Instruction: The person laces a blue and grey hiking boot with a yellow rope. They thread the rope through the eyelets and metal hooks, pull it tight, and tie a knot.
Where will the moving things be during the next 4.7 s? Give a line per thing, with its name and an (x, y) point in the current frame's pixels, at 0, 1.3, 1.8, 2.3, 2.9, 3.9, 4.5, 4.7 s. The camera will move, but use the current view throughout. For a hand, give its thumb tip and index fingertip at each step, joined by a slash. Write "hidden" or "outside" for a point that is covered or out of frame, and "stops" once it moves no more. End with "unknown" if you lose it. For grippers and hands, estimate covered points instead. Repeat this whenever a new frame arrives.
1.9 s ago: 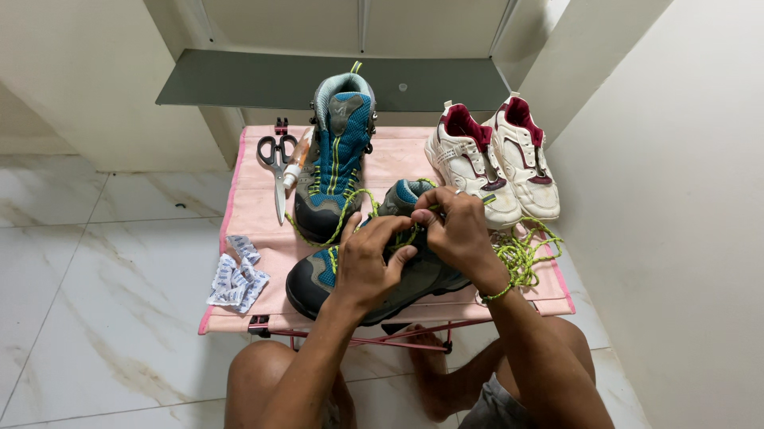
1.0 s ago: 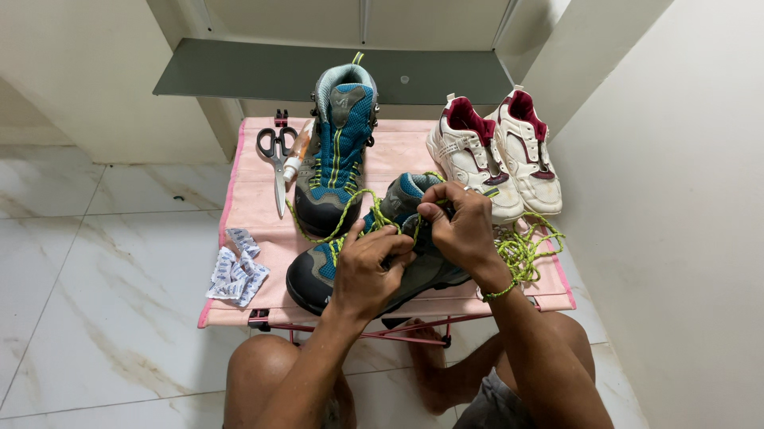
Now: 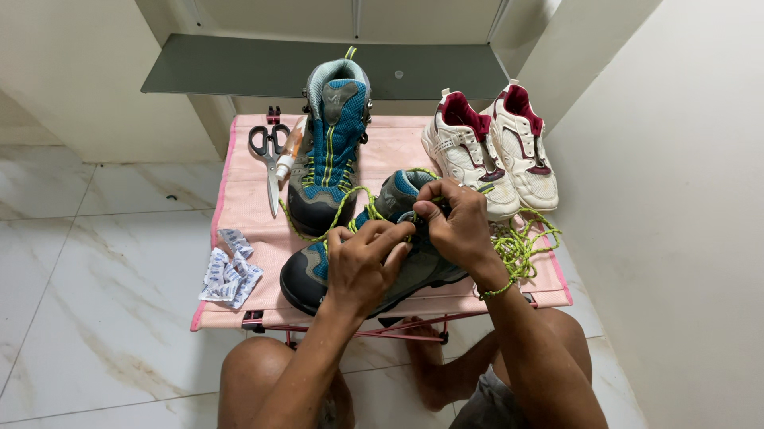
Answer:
yellow rope lace: (377, 214) (378, 218) (380, 220) (406, 223) (414, 217) (411, 224) (411, 210) (407, 207)
left hand: (406, 242)/(415, 227) (406, 239)/(411, 231) (405, 245)/(411, 238) (421, 234)/(414, 214) (410, 229)/(411, 217) (409, 248)/(407, 221) (407, 239)/(409, 227) (406, 236)/(408, 224)
right hand: (412, 199)/(418, 203) (416, 201)/(420, 207) (416, 201)/(420, 206) (417, 202)/(421, 204) (420, 211)/(420, 201) (415, 205)/(417, 201) (442, 203)/(427, 178) (427, 210)/(413, 194)

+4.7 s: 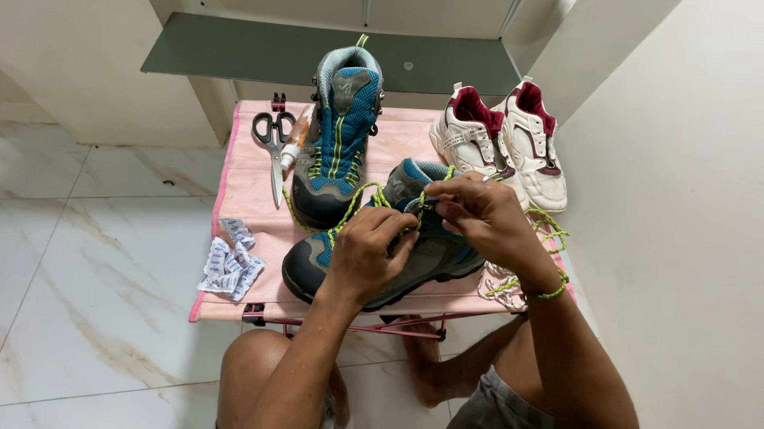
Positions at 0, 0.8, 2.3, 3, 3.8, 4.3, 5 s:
left hand: (417, 232)/(420, 220) (417, 215)/(418, 201) (407, 224)/(405, 226) (404, 220)/(402, 228) (401, 222)/(403, 234) (395, 219)/(404, 225) (418, 220)/(411, 208)
right hand: (441, 206)/(427, 189) (422, 201)/(426, 203) (418, 214)/(441, 208) (425, 222)/(445, 207) (420, 226)/(441, 205) (423, 217)/(450, 219) (415, 230)/(437, 230)

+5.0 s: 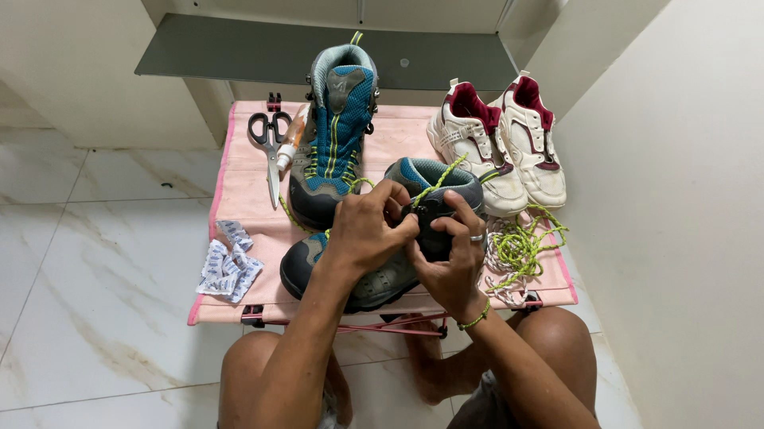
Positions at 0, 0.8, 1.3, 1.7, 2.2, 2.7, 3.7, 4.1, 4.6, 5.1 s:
left hand: (415, 217)/(407, 205) (406, 216)/(407, 205) (405, 219)/(400, 208) (406, 219)/(396, 210) (400, 217)/(387, 206) (395, 204)/(404, 203) (400, 207)/(420, 203) (398, 204)/(421, 203) (408, 208)/(399, 199) (397, 207)/(390, 185)
right hand: (412, 228)/(434, 227) (423, 239)/(402, 238) (407, 239)/(403, 241) (405, 236)/(403, 241) (407, 235)/(397, 252) (399, 228)/(408, 233) (401, 220)/(413, 227) (408, 223)/(409, 230) (402, 222)/(408, 229) (404, 230)/(401, 232)

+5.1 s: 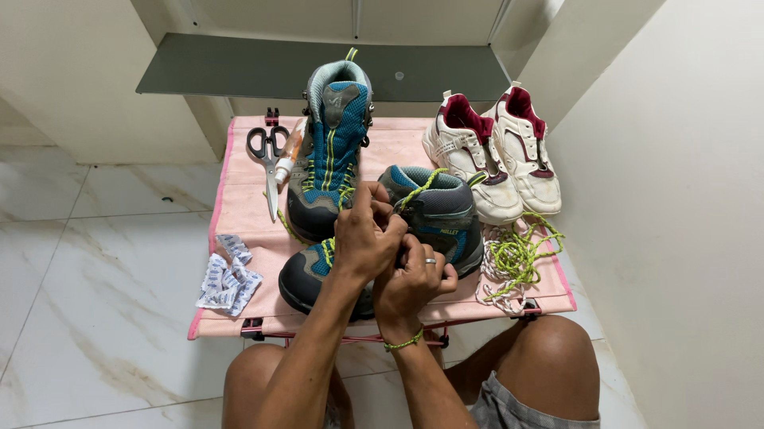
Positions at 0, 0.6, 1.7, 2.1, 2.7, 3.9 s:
blue and grey hiking boot: (387, 248) (386, 249) (387, 249) (387, 256) (386, 265) (392, 260)
yellow rope lace: (402, 205) (401, 205) (400, 208) (404, 227) (421, 227) (398, 241)
left hand: (394, 219)/(386, 198) (392, 221)/(382, 209) (389, 224)/(380, 203) (382, 230)/(384, 210) (406, 232)/(410, 221) (385, 226)/(374, 202)
right hand: (402, 241)/(399, 243) (386, 245)/(396, 247) (392, 257)/(385, 254) (380, 258)/(384, 256) (421, 221)/(422, 189) (467, 202)/(473, 197)

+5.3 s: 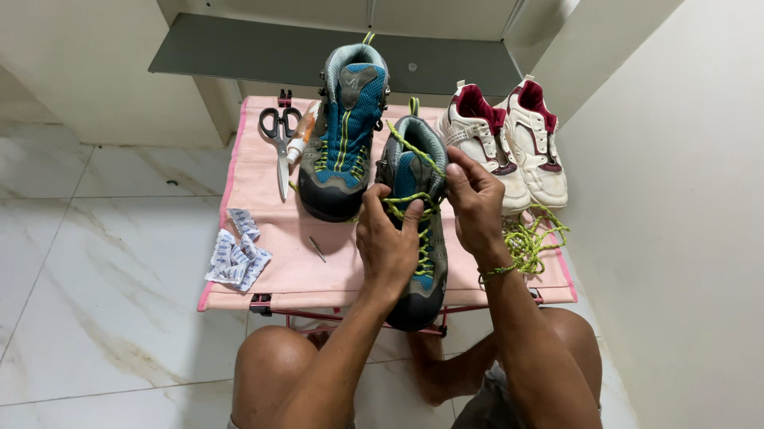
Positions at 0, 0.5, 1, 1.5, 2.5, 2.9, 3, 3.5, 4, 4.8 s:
blue and grey hiking boot: (413, 224) (410, 226) (415, 223) (418, 224) (444, 203) (429, 214) (423, 210) (406, 222) (404, 229) (395, 224)
yellow rope lace: (409, 204) (408, 211) (415, 212) (413, 212) (437, 203) (442, 211) (431, 202) (428, 214) (413, 185) (390, 170)
left hand: (417, 195)/(386, 185) (369, 198)/(372, 188) (384, 202)/(380, 189) (373, 216)/(368, 209) (397, 210)/(391, 202) (407, 217)/(408, 208) (391, 210)/(395, 199) (399, 225)/(402, 217) (381, 204)/(390, 196) (362, 176)/(362, 170)
right hand: (448, 165)/(448, 148) (446, 200)/(455, 181) (444, 198)/(452, 176) (511, 210)/(490, 201) (460, 227)/(479, 184) (457, 247)/(471, 196) (447, 238)/(454, 185) (434, 248)/(434, 198) (424, 239)/(409, 190) (394, 209)/(415, 162)

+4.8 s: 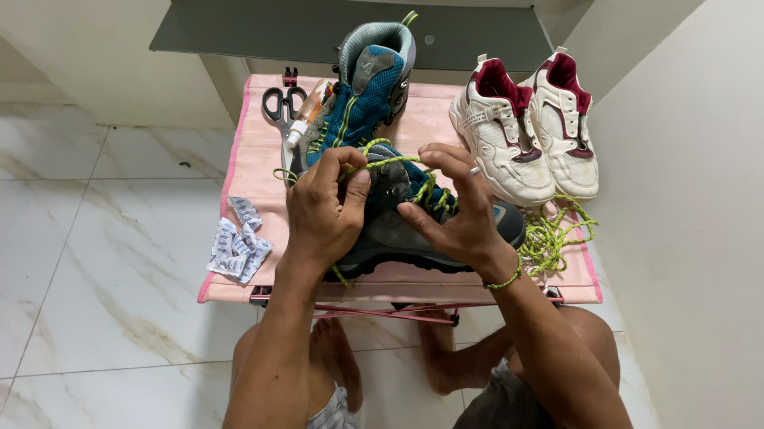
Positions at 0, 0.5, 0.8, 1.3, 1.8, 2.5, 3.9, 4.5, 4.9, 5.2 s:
yellow rope lace: (394, 161) (398, 171) (393, 175) (389, 182) (403, 171) (387, 166) (389, 170) (392, 182) (395, 181) (393, 194)
left hand: (363, 167)/(363, 160) (386, 173)/(379, 164) (382, 172)/(379, 164) (391, 177)/(374, 163) (376, 170)/(378, 162) (356, 145)/(368, 146) (386, 168)/(399, 138) (355, 174)/(376, 165) (384, 191)/(358, 193) (394, 212)/(369, 217)
right hand: (398, 204)/(422, 153) (406, 203)/(404, 189) (394, 206)/(394, 194) (410, 186)/(419, 162) (433, 175)/(435, 155) (418, 179)/(428, 154) (407, 188)/(409, 188) (410, 191)/(409, 185) (414, 206)/(428, 166) (407, 203)/(404, 169)

